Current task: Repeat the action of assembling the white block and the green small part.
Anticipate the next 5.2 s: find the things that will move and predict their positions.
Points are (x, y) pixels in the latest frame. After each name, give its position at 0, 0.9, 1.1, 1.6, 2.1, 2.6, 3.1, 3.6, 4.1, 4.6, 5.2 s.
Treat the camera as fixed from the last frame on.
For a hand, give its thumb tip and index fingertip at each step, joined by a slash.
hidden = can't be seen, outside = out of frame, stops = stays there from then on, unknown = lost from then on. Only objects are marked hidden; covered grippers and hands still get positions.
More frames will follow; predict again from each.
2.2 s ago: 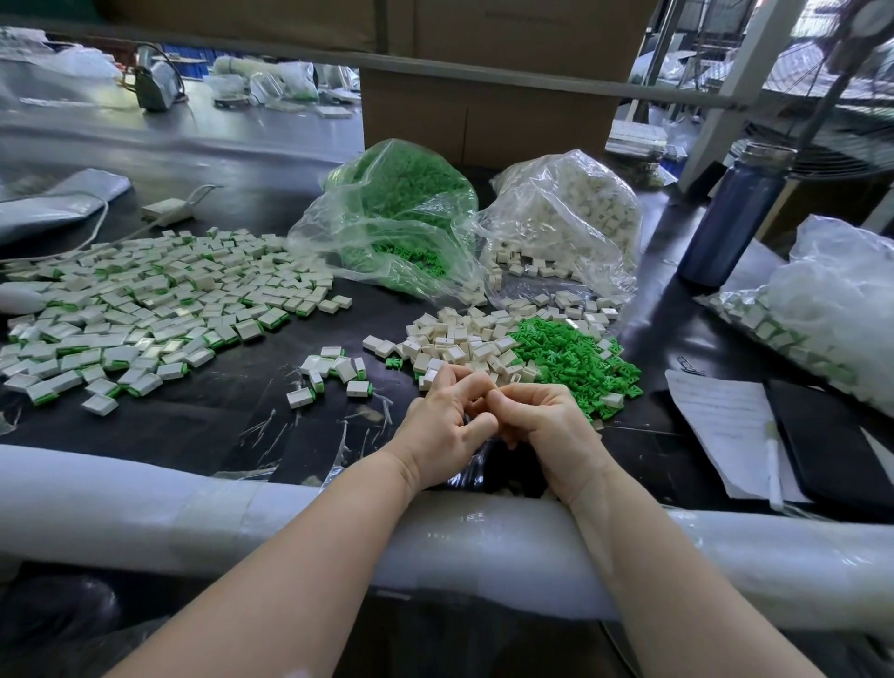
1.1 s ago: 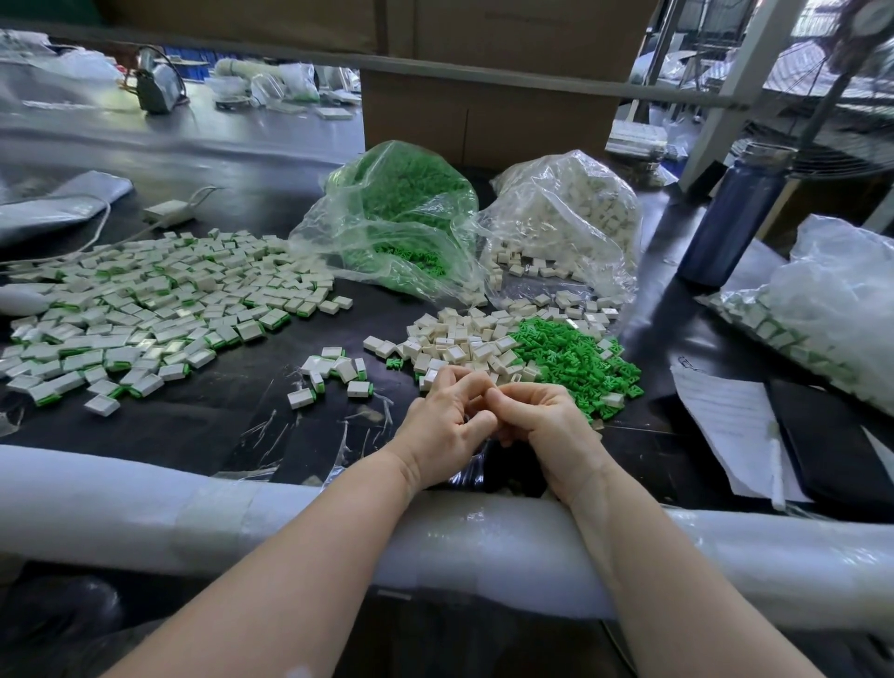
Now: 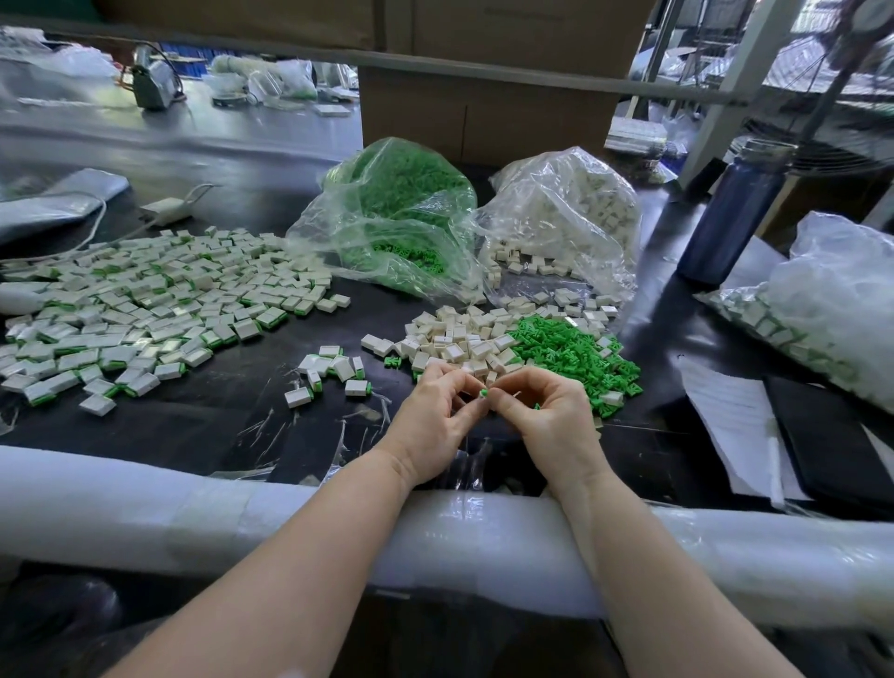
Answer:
white block with green insert: (479, 394) (407, 370) hidden hidden hidden (379, 370) stops
small white block: hidden hidden hidden hidden hidden (461, 381) (477, 395) (486, 403) (482, 405) (484, 417) (480, 408)
small green plastic part: hidden (534, 423) (534, 423) (514, 418) (504, 407) (509, 384) (494, 390) (490, 398) (487, 404) hidden hidden
left hand: (491, 398)/(486, 396) (410, 365)/(414, 349) (398, 367)/(387, 353) (413, 376)/(414, 350) (427, 382)/(431, 375) (469, 380)/(474, 362) (486, 400)/(494, 389) (492, 404)/(494, 393) (484, 403)/(495, 396) (485, 416)/(496, 411) (495, 416)/(500, 397)
right hand: (484, 394)/(486, 392) (564, 372)/(563, 376) (557, 406)/(542, 390) (537, 410)/(526, 404) (506, 398)/(511, 403) (502, 385)/(493, 374) (492, 389)/(500, 383) (489, 394)/(496, 389) (487, 403)/(490, 392) (487, 418)/(496, 407) (487, 405)/(495, 398)

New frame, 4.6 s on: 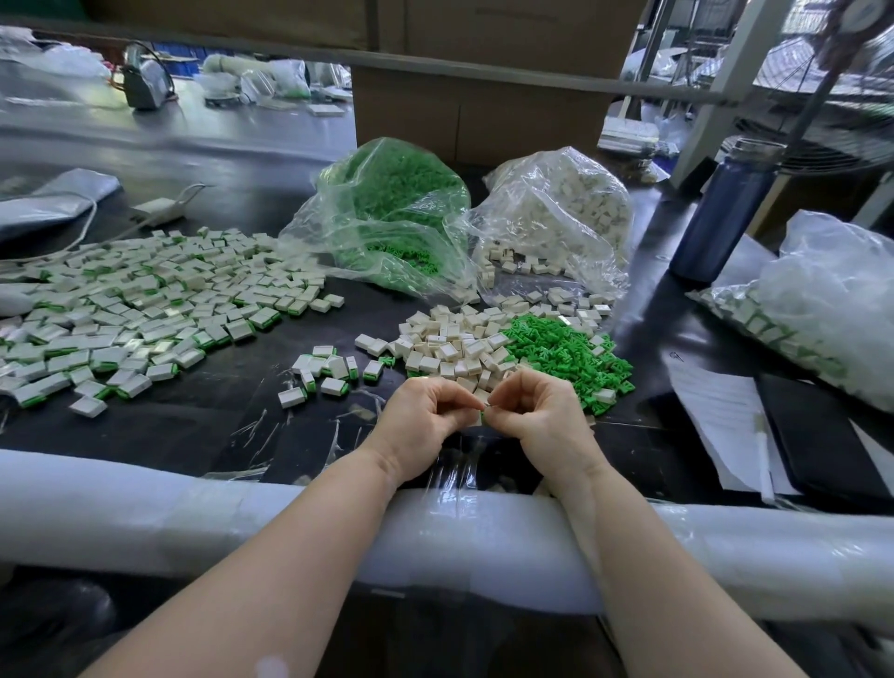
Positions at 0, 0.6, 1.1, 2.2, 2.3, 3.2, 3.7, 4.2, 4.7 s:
left hand: (479, 414)/(489, 409) (489, 414)/(494, 395) (478, 390)/(484, 390) (476, 402)/(486, 400) (474, 401)/(484, 398) (486, 413)/(495, 404) stops
right hand: (481, 416)/(489, 405) (481, 403)/(489, 396) (484, 388)/(486, 393) (472, 398)/(479, 402) (475, 392)/(478, 398) (472, 395)/(462, 407) stops

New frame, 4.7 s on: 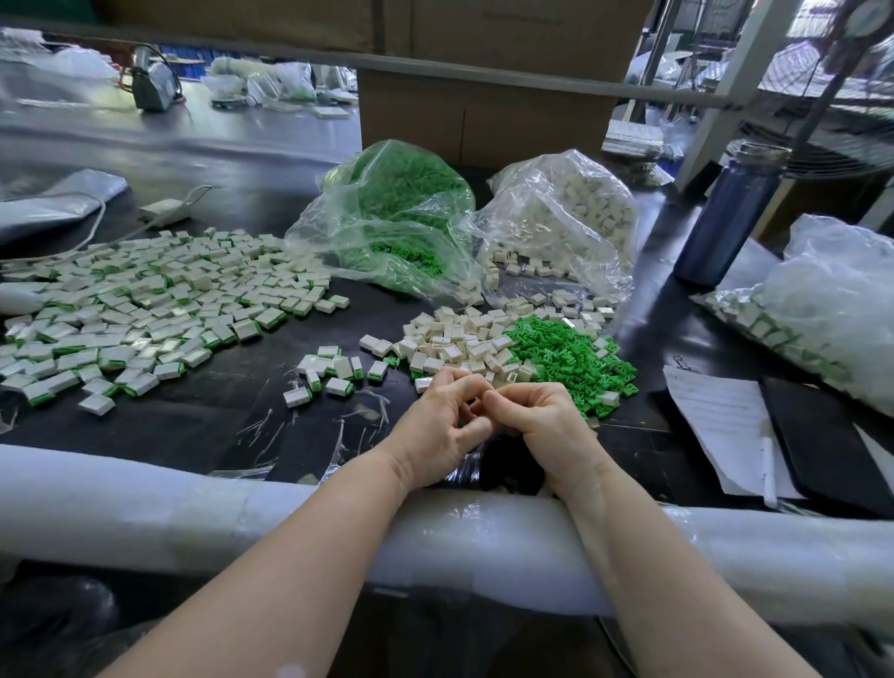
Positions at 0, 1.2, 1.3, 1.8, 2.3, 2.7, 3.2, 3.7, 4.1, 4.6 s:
small white block: hidden hidden (484, 397) (480, 394) (436, 374) hidden hidden hidden hidden (395, 373)
small green plastic part: hidden hidden (490, 395) (485, 392) (445, 371) hidden hidden hidden hidden hidden
small white block: hidden hidden hidden hidden hidden (426, 385) (426, 385) (431, 391) (447, 377) (476, 396)
small green plastic part: hidden hidden hidden hidden hidden hidden hidden hidden (528, 372) (490, 387)
left hand: (489, 417)/(501, 409) (494, 405)/(500, 396) (493, 399)/(494, 393) (488, 400)/(488, 397) (444, 375)/(452, 359) (401, 374)/(391, 355) (425, 383)/(410, 355) (434, 379)/(420, 376) (460, 371)/(453, 367) (483, 399)/(490, 388)
right hand: (475, 397)/(467, 410) (477, 383)/(466, 403) (487, 374)/(470, 396) (487, 389)/(488, 392) (509, 373)/(512, 380) (550, 368)/(549, 373) (547, 396)/(546, 389) (542, 386)/(540, 388) (537, 365)/(531, 367) (494, 394)/(488, 383)

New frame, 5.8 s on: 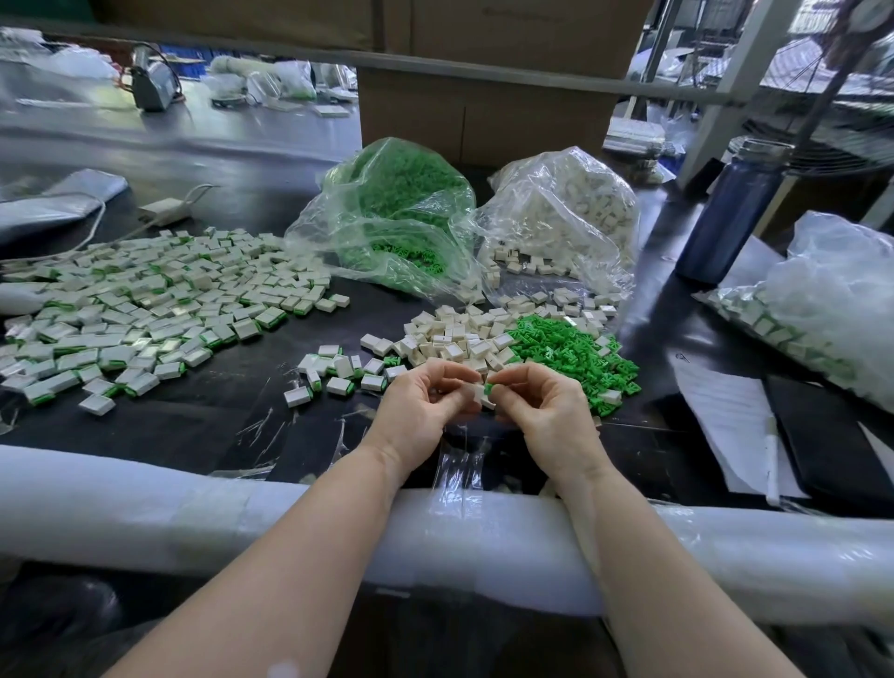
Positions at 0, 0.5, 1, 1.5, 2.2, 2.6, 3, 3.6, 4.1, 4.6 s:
small white block: (475, 391) (477, 395) (479, 412) (478, 394) stops
left hand: (474, 390)/(483, 379) (475, 394)/(484, 384) (478, 401)/(492, 403) (484, 399)/(494, 386) (476, 384)/(487, 393) (480, 393)/(484, 407) (481, 391)/(488, 402) (477, 387)/(480, 388) stops
right hand: (489, 389)/(487, 383) (484, 395)/(485, 393) (482, 414)/(492, 400) (487, 392)/(491, 389) (489, 386)/(488, 399) (483, 395)/(488, 409) (483, 392)/(483, 404) (490, 390)/(487, 392) stops

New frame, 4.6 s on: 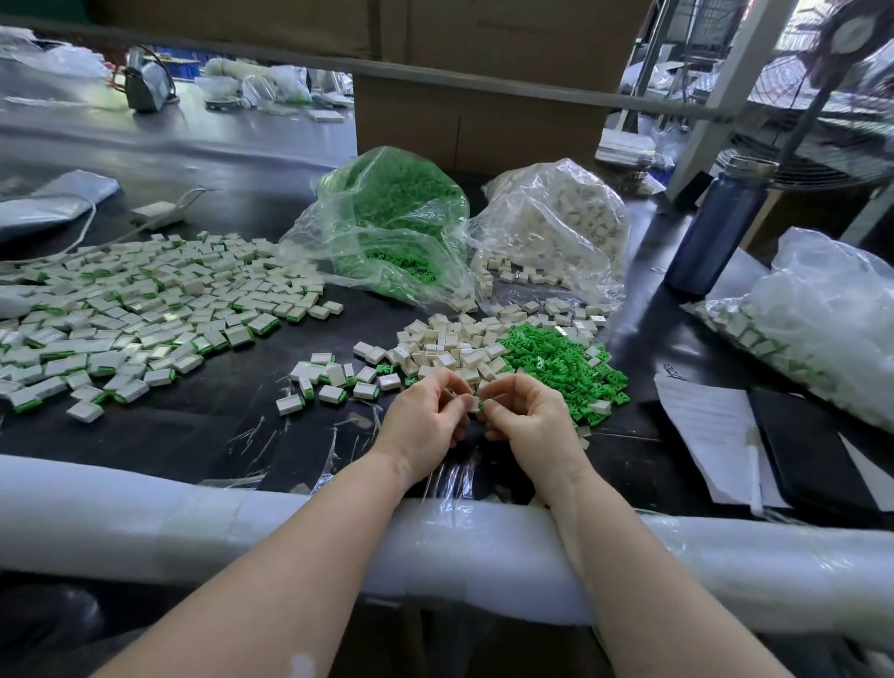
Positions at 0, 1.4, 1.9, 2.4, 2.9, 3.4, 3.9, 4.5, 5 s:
left hand: (467, 394)/(472, 397) (476, 398)/(483, 399) (475, 413)/(482, 415) (485, 400)/(492, 398) (473, 404)/(482, 402) (485, 406)/(491, 397) (483, 406)/(494, 395) (487, 406)/(496, 395) (478, 414)/(490, 407)
right hand: (483, 403)/(478, 397) (484, 394)/(482, 403) (474, 407)/(481, 420) (479, 396)/(485, 402) (480, 391)/(478, 396) (470, 391)/(458, 403) (468, 391)/(457, 396) (468, 390)/(456, 390) (470, 397)/(463, 411)

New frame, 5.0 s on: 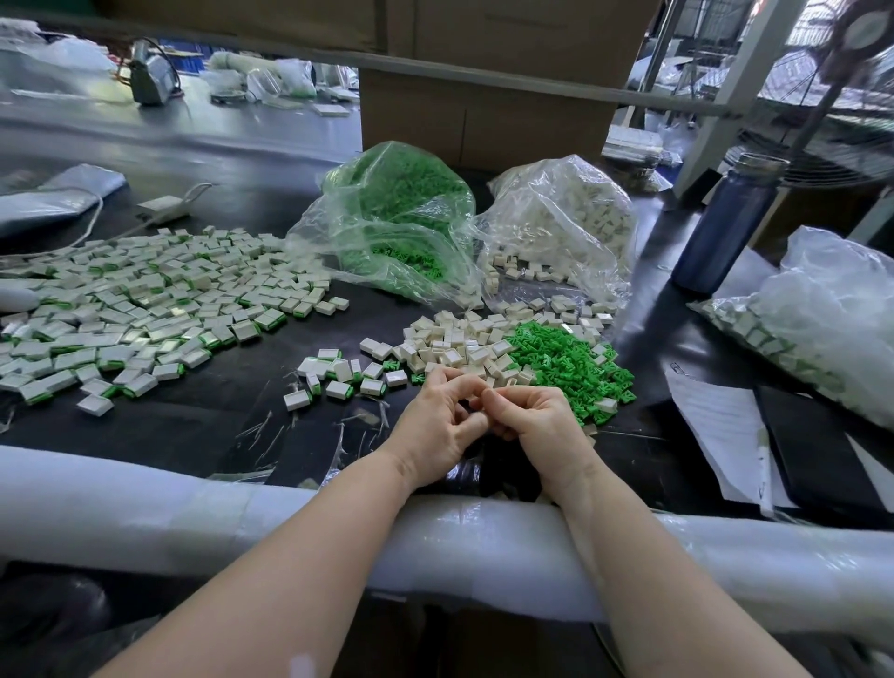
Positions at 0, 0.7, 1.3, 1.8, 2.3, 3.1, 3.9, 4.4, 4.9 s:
left hand: (484, 412)/(497, 405) (488, 415)/(501, 410) (487, 412)/(498, 407) (490, 414)/(500, 408) (490, 413)/(501, 409) (488, 399)/(493, 397) (484, 396)/(488, 391) (390, 375)/(401, 367) (386, 385)/(388, 365)
right hand: (477, 394)/(469, 409) (477, 395)/(471, 411) (477, 392)/(470, 411) (480, 393)/(474, 414) (480, 393)/(472, 409) (485, 395)/(487, 393) (502, 384)/(499, 389) (576, 398)/(571, 381) (546, 401)/(548, 391)

